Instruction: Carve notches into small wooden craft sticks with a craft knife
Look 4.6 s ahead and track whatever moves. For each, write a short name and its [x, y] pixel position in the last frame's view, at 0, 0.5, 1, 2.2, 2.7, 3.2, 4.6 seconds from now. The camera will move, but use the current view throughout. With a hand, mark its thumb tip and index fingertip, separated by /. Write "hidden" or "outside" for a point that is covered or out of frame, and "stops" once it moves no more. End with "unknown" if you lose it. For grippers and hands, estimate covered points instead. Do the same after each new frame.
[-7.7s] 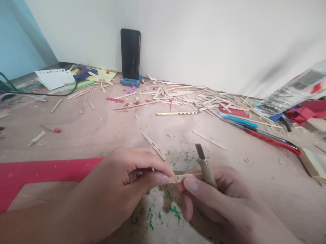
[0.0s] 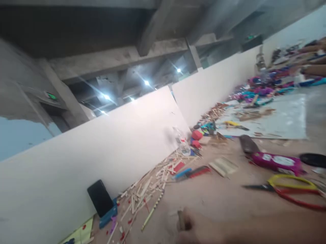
craft knife with olive wooden handle: [181, 221] [182, 221] [182, 221] outside outside outside outside

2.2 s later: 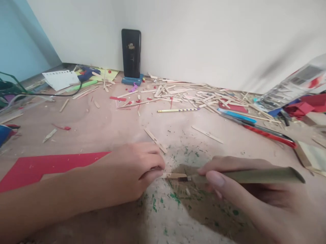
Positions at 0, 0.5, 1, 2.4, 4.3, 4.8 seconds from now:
craft knife with olive wooden handle: [239, 177] [225, 175] [213, 177] [209, 161] hidden hidden
left hand: [163, 167]/[163, 178] [162, 175]/[160, 184] [164, 177]/[165, 181] [163, 174]/[163, 182] [156, 180]/[165, 187] [158, 178]/[161, 188]
right hand: [200, 171]/[200, 178] [192, 174]/[191, 177] [187, 174]/[182, 188] [192, 158]/[188, 167] unknown

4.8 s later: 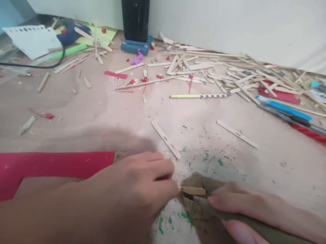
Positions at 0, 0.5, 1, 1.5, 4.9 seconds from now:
craft knife with olive wooden handle: hidden [253, 223] [263, 206] [261, 212] hidden
left hand: [167, 194]/[171, 205] [169, 186]/[165, 204] [164, 187]/[167, 203] [169, 185]/[161, 205] [165, 181]/[169, 197]

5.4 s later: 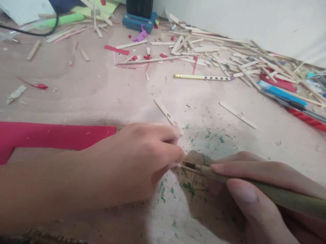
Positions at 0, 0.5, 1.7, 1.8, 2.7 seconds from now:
craft knife with olive wooden handle: hidden [251, 191] [298, 191] [290, 187] [266, 197]
wooden craft stick: [182, 166] [181, 166] [184, 159] [184, 156] [184, 155]
left hand: [171, 155]/[175, 170] [168, 156]/[167, 173] [168, 149]/[174, 163] [170, 146]/[172, 160] [180, 168]/[170, 177]

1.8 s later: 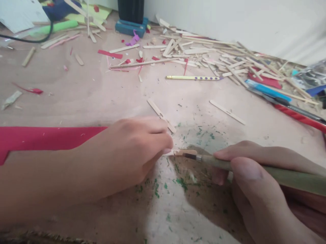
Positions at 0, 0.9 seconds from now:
craft knife with olive wooden handle: [266, 174] [244, 183]
left hand: [162, 144]/[165, 157] [172, 163]/[164, 173]
right hand: [226, 160]/[221, 162] [208, 163]/[198, 163]

